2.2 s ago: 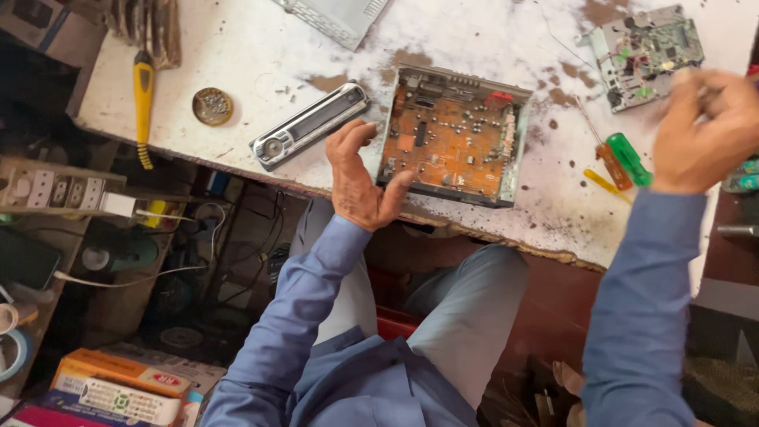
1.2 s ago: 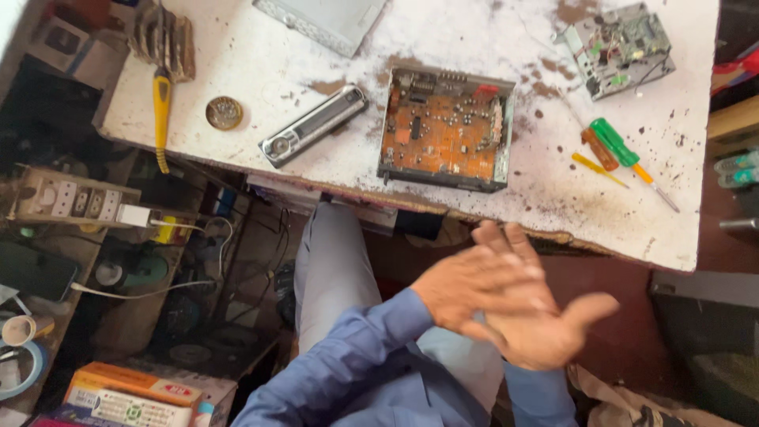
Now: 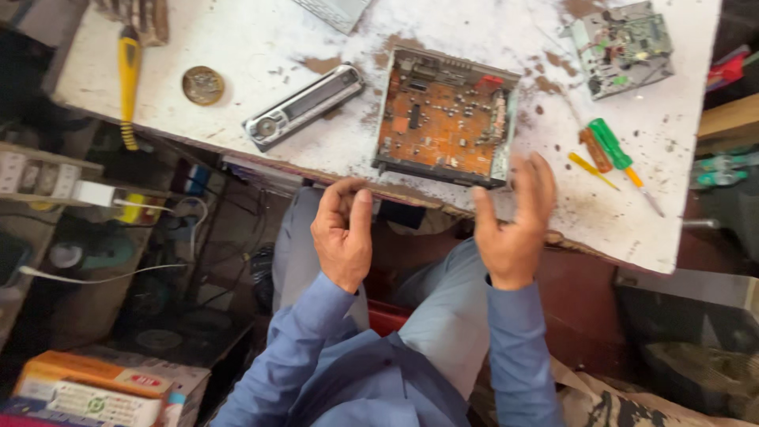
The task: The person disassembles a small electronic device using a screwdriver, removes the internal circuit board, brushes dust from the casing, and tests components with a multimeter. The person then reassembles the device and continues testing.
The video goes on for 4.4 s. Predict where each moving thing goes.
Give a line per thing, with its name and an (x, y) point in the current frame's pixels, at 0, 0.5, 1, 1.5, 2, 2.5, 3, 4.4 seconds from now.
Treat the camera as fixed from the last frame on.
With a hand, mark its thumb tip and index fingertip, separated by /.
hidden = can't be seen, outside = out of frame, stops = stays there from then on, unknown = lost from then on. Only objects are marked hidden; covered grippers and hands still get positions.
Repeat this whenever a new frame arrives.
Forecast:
open car stereo chassis with orange circuit board: (446, 119) (452, 153) (449, 164) (452, 172) (452, 172) (452, 172) (452, 172) (444, 167)
red-handled paintbrush: hidden hidden hidden hidden hidden hidden (367, 197) (474, 136)
wooden tool drawer: hidden hidden hidden hidden (344, 174) (356, 200) (360, 212) hidden
left hand: (364, 193)/(364, 184) (391, 190)/(375, 182) (391, 206)/(377, 192) (313, 233)/(328, 227) (237, 320)/(250, 310) (344, 248)/(363, 242) (337, 254)/(369, 247) (419, 192)/(393, 183)
right hand: (483, 194)/(513, 168) (483, 221)/(491, 209) (500, 235)/(516, 220) (442, 265)/(447, 258) (364, 191)/(377, 177) (366, 239)/(375, 233) (372, 230)/(400, 216) (468, 122)/(471, 127)

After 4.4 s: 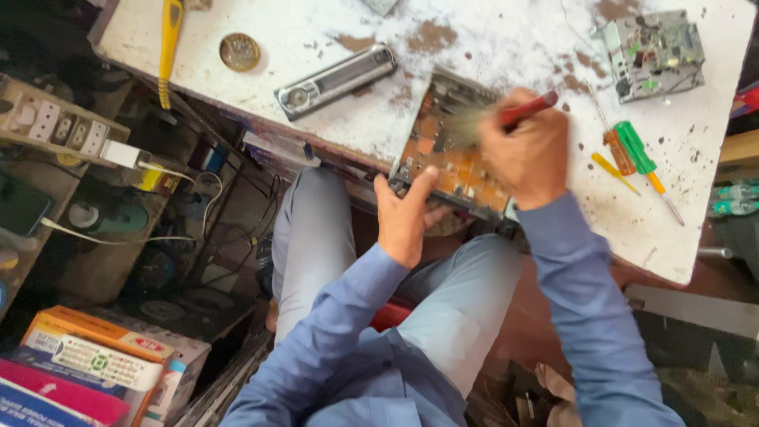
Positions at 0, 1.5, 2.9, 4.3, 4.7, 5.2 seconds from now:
open car stereo chassis with orange circuit board: (463, 148) (472, 145) (475, 149) (481, 161) (514, 192) (534, 209)
red-handled paintbrush: (498, 117) (491, 71) (566, 96) (680, 227) (698, 276) (666, 279)
left hand: (432, 173)/(406, 163) (440, 170)/(422, 168) (437, 176)/(422, 169) (413, 191)/(418, 175) (400, 204)/(431, 206) (417, 224)/(436, 195)
right hand: (494, 101)/(496, 107) (473, 70)/(477, 77) (530, 109)/(531, 111) (702, 238)/(695, 243) (701, 275)/(692, 280) (673, 273)/(662, 270)

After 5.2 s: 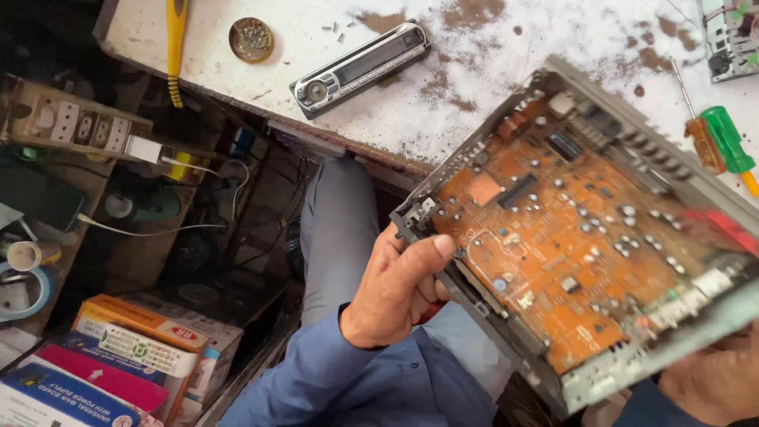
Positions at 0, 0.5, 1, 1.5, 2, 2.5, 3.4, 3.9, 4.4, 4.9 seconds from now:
open car stereo chassis with orange circuit board: (581, 237) (530, 202) (505, 174) (503, 177) (505, 173) (504, 173) (501, 192) (521, 182) (542, 171) (564, 160)
red-handled paintbrush: (734, 299) (696, 299) (673, 180) (636, 82) (726, 143) stops
left hand: (440, 242)/(463, 205) (433, 227)/(435, 202) (447, 211)/(436, 191) (451, 215)/(437, 195) (453, 219)/(436, 199) (453, 221)/(437, 201) (442, 223)/(431, 212) unknown
right hand: (742, 283)/(728, 278) (724, 289)/(742, 278) (664, 180)/(687, 158) (608, 117)/(609, 104) (451, 182)/(453, 170) (455, 176)/(456, 169) (682, 294)/(687, 302) (577, 395)/(577, 402) outside (566, 280)/(633, 270)

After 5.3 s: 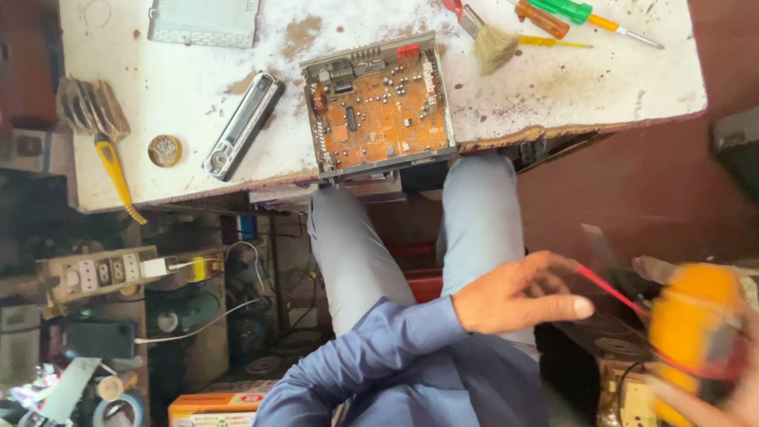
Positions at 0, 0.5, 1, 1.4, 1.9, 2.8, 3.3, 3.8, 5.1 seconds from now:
yellow analog multimeter: (697, 338) (514, 277) (535, 298) (529, 198) (529, 167) (558, 146) (552, 106) stops
red test probe with lead: (607, 288) (519, 280) (536, 306) (572, 323) (753, 362) hidden hidden hidden hidden
left hand: (569, 312)/(563, 274) (507, 246)/(495, 251) (535, 257)/(506, 255) (511, 169)/(503, 168) (520, 137)/(499, 141) (548, 166)/(548, 164) (509, 219)/(506, 204) (511, 231)/(508, 216) (548, 241)/(546, 220)
right hand: (604, 328)/(698, 255) (538, 343)/(578, 234) (561, 275)/(554, 251) (588, 321)/(588, 306) outside (538, 201)/(609, 153) (571, 172)/(629, 136) (618, 143)/(620, 140) (511, 218)/(522, 201)

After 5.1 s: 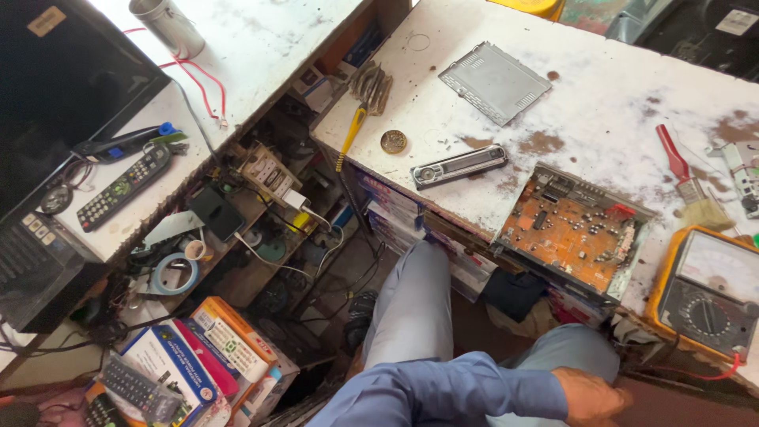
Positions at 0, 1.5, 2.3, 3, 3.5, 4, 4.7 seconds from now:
black test probe with lead: hidden (499, 318) (475, 281) (461, 257) (465, 236) (508, 225) (504, 215)
red test probe with lead: hidden hidden hidden hidden outside outside (612, 269)
left hand: outside/(621, 407) (518, 321)/(524, 313) (488, 286)/(490, 273) (473, 254)/(473, 241) (482, 239)/(481, 224) (520, 229)/(517, 217) (515, 217)/(513, 212)
right hand: (600, 377)/(620, 370) (728, 342)/(739, 361) (758, 386)/outside outside/(618, 425) outside unknown

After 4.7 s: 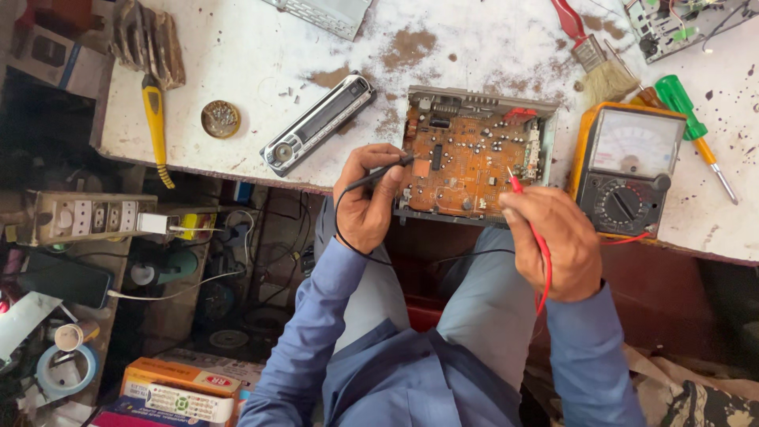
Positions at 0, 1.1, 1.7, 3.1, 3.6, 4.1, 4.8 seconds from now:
black test probe with lead: (385, 171) (411, 107) (412, 102) (411, 104) (406, 101) stops
red test probe with lead: (524, 202) (534, 188) (453, 162) (440, 161) stops
left hand: (398, 169)/(394, 162) (425, 117)/(416, 108) (423, 113)/(415, 108) stops
right hand: (510, 205)/(513, 193) (517, 185)/(521, 169) (450, 163)/(448, 143) (434, 157)/(423, 136) (443, 159)/(433, 132) stops

